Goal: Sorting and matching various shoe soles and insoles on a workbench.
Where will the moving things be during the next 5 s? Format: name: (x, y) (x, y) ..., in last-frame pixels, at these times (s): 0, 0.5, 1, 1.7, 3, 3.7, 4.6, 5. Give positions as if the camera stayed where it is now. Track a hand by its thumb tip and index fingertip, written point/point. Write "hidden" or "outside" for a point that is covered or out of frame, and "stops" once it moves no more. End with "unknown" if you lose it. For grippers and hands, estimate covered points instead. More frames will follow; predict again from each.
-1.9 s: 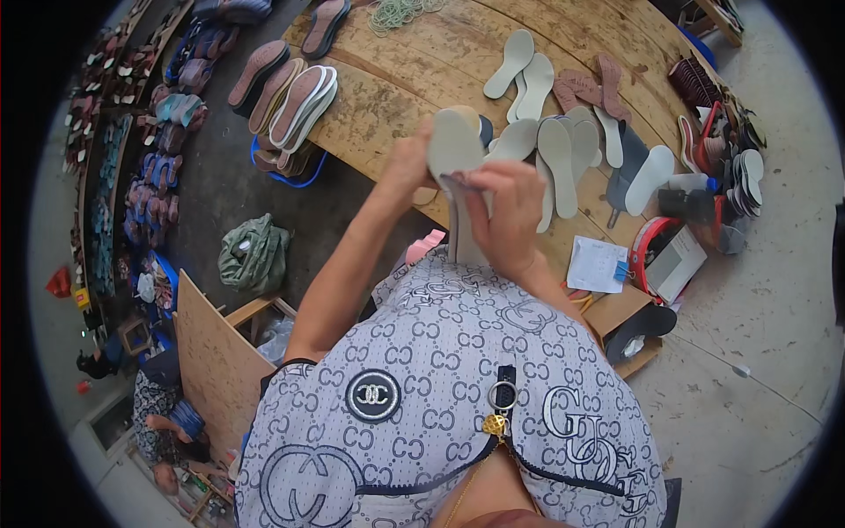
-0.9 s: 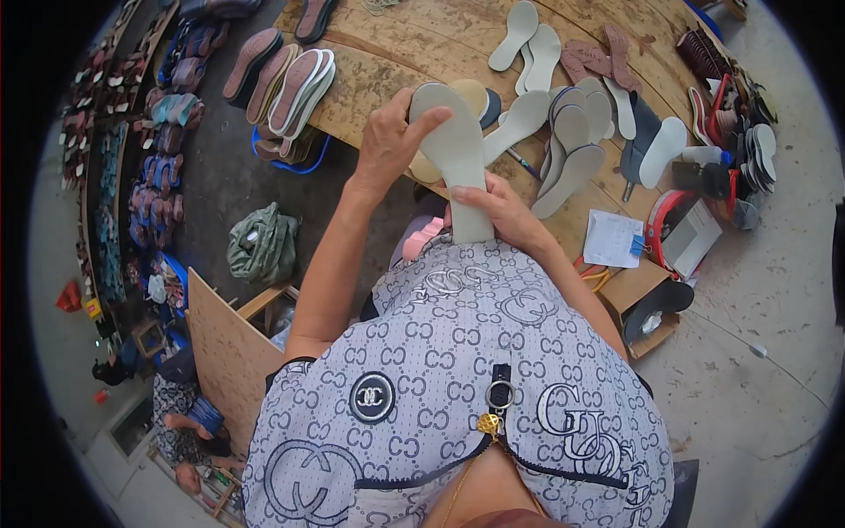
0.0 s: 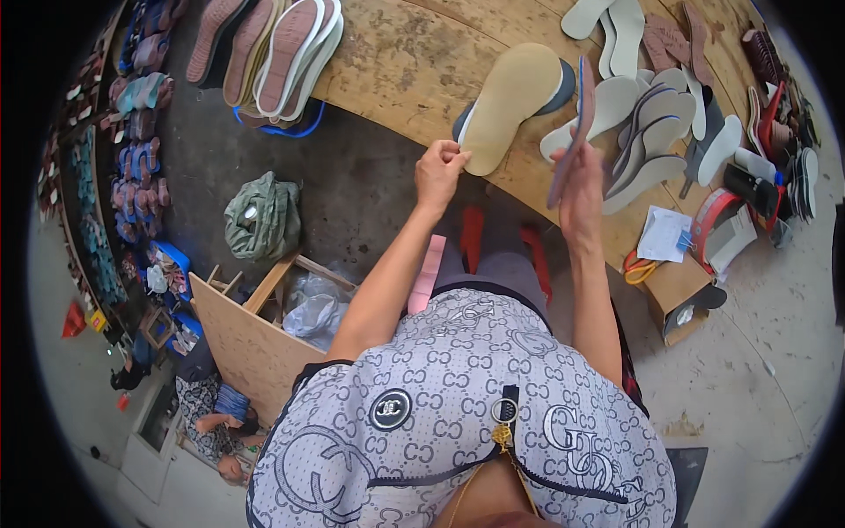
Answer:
pink and grey insole: (576, 132) (496, 125) (494, 125) (461, 162) (426, 130) hidden (368, 68) (368, 68)
tan insole cover sheet: (508, 106) (460, 113) (446, 127) (390, 173) (374, 113) (425, 160) (366, 76) (366, 76)
tan insole cover sheet: hidden hidden (533, 76) (533, 76) (533, 76) (533, 76) (515, 92) (523, 90)
left hand: (467, 154)/(456, 149) (452, 161)/(467, 161) (456, 165)/(469, 164) (395, 214)/(407, 194) (405, 136)/(417, 111) (429, 154)/(447, 167) (398, 91)/(389, 68) (445, 99)/(501, 128)
right hand: (585, 150)/(573, 131) (490, 138)/(496, 120) (485, 146)/(493, 127) (510, 143)/(474, 130) (455, 109)/(457, 92) (483, 57)/(484, 40) (491, 138)/(499, 134) (516, 130)/(527, 125)

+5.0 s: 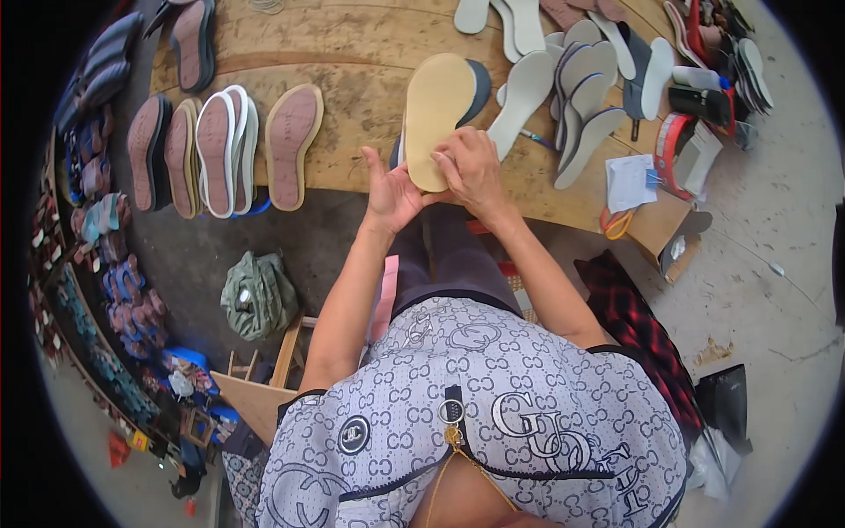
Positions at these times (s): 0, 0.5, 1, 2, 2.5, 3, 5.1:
pink and grey insole: (520, 100) (529, 105) (431, 139) (430, 195) (416, 239) (378, 236) (289, 146)
tan insole cover sheet: (434, 116) (430, 125) (405, 138) (409, 168) (396, 212) (350, 224) (289, 155)
left hand: (370, 146)/(434, 149) (415, 183)/(422, 180) (393, 185)/(411, 178) (386, 248)/(392, 231) (394, 263)/(398, 246) (377, 261)/(380, 214) (426, 180)/(416, 154)
right hand: (446, 149)/(455, 139) (531, 126)/(534, 106) (432, 147)/(432, 138) (462, 158)/(435, 154) (464, 184)/(415, 189) (406, 222)/(377, 206) (438, 127)/(442, 128)

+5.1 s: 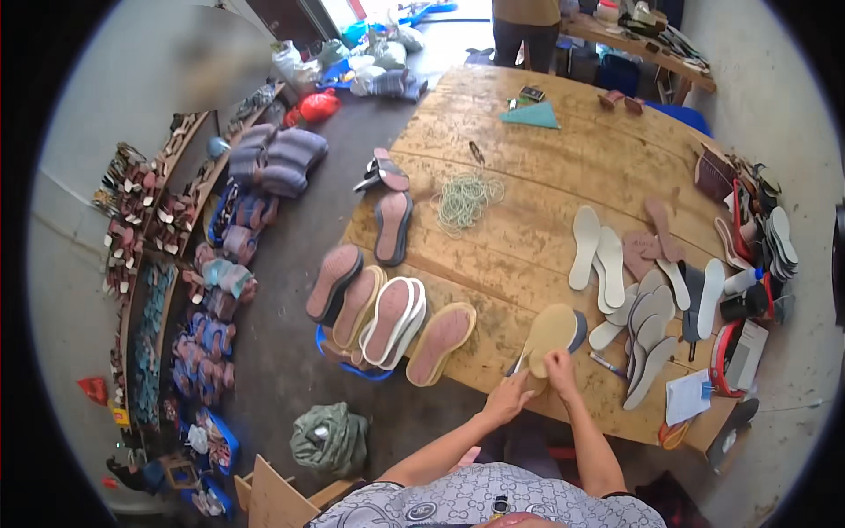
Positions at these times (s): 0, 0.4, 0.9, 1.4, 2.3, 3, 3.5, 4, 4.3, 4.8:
pink and grey insole: (651, 371) (651, 371) (671, 362) (537, 366) (530, 370) (537, 399) (517, 424) (498, 408) (480, 400) (454, 389)
tan insole cover sheet: (551, 334) (544, 347) (533, 349) (519, 363) (510, 370) (527, 375) (520, 394) (491, 383) (490, 375) (456, 389)
tan insole cover sheet: hidden hidden hidden (554, 332) (554, 332) (554, 332) (554, 332) (554, 332) (554, 332) (546, 348)
left hand: (530, 392)/(528, 372) (517, 362)/(538, 369) (510, 391)/(514, 392) (505, 394)/(517, 392) (510, 397)/(518, 395) (493, 425)/(498, 417) (500, 435)/(503, 433) (491, 408)/(493, 404) (489, 373)/(501, 374) (453, 353)/(459, 355)
right hand: (547, 356)/(549, 357) (552, 382)/(558, 372) (656, 377)/(666, 372) (537, 372)/(539, 361) (531, 381)/(536, 372) (560, 385)/(540, 381) (558, 393)/(529, 393) (513, 399)/(507, 391) (522, 357)/(523, 350) (543, 340)/(547, 333)

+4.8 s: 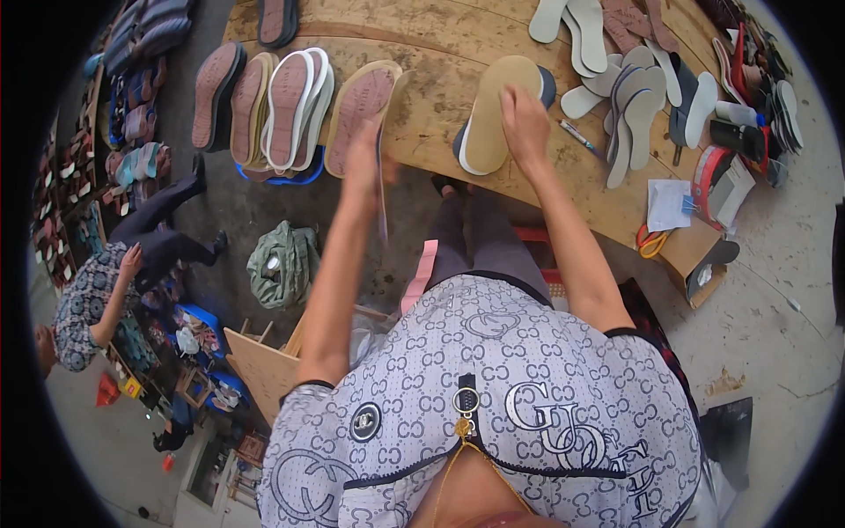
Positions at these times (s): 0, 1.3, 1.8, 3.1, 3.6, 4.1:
pink and grey insole: (382, 178) (343, 115) stops
tan insole cover sheet: (384, 178) (344, 123) stops
pink and grey insole: (640, 127) (634, 112) (592, 146) (480, 146) (479, 165) (464, 213)
tan insole cover sheet: (496, 112) (481, 121) (479, 130) (452, 150) (461, 132) (450, 166)
pink and grey insole: hidden hidden (643, 103) (551, 13) stops
left hand: (368, 131)/(378, 133) (460, 169)/(464, 164) (451, 183)/(460, 177) (453, 189)/(460, 183) (427, 219)/(433, 198) (438, 242)/(444, 229)
right hand: (492, 101)/(496, 93) (633, 137)/(650, 124) (627, 143)/(635, 131) (486, 161)/(489, 155) (517, 132)/(487, 128) (518, 165)/(471, 163)

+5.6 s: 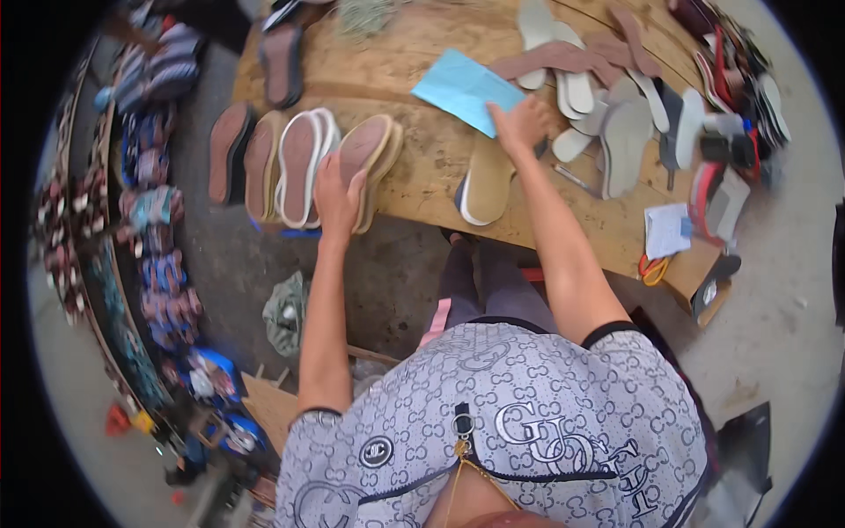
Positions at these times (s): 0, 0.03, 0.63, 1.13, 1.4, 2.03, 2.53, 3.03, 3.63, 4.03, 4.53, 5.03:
tan insole cover sheet: (488, 178) (488, 178) (488, 178) (488, 178) (488, 178) (488, 178) (488, 178) (488, 178) (503, 158) stops
light blue paper slip: (467, 92) (470, 89) (462, 84) (440, 87) (413, 85) (377, 36) (379, 32) (379, 32) (383, 39) stops
bunch of pale green rubber bands: (367, 15) (367, 15) (367, 15) (367, 15) (367, 15) outside (367, 10) stops
left hand: (363, 173)/(342, 153) (369, 173)/(347, 152) (458, 159)/(445, 132) (409, 118)/(392, 106) (363, 71)/(345, 61) (354, 12)/(346, 13) (383, 95)/(376, 80) (467, 202)/(462, 189) (364, 70)/(366, 59) (389, 83)/(382, 66) (390, 95)/(383, 69) (411, 100)/(404, 85)
right hand: (490, 107)/(526, 98) (492, 104)/(530, 96) (501, 103)/(524, 88) (484, 94)/(482, 88) (459, 78)/(456, 73) (426, 25)/(424, 23) (508, 152)/(514, 144) (493, 205)/(498, 191) (499, 206)/(504, 194) (501, 198)/(504, 194) (503, 192)/(507, 194) (505, 191)/(509, 195)

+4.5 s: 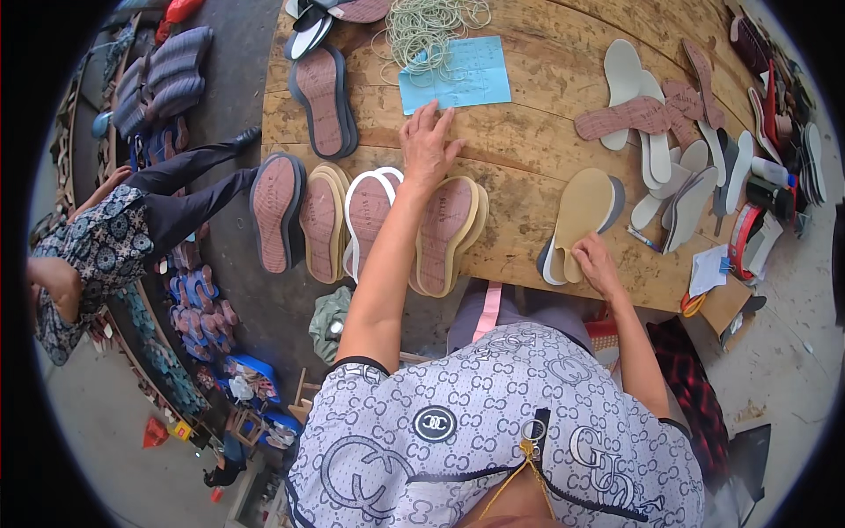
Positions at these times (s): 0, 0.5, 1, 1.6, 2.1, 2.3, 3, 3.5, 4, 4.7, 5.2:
pink and grey insole: (623, 117) (623, 117) (623, 117) (623, 117) (620, 108) (623, 119) (634, 197) (627, 208) (586, 243) (562, 263) (562, 298)
tan insole cover sheet: (581, 218) (583, 218) (584, 214) (597, 233) (561, 230) (561, 232) (551, 246) (548, 244) (543, 248) (541, 278) (549, 277)
pink and grey insole: hidden hidden hidden hidden hidden (659, 121) (631, 168) stops
left hand: (460, 142)/(453, 111) (495, 162)/(487, 144) (563, 278)/(569, 254) (535, 244)/(574, 239) (546, 274)/(547, 266) (541, 290)/(544, 284) (531, 292)/(537, 283) (527, 291)/(533, 282) (526, 288)/(533, 279) (541, 297)/(546, 288) (533, 338)/(531, 323)
right hand: (578, 252)/(581, 253) (578, 249)/(580, 250) (632, 210)/(633, 207) (604, 252)/(607, 230) (622, 99)/(621, 104) (637, 115)/(635, 113) (637, 204)/(632, 188) (626, 217)/(624, 198) (589, 246)/(584, 227) (563, 267)/(561, 254) (583, 262)/(562, 258)

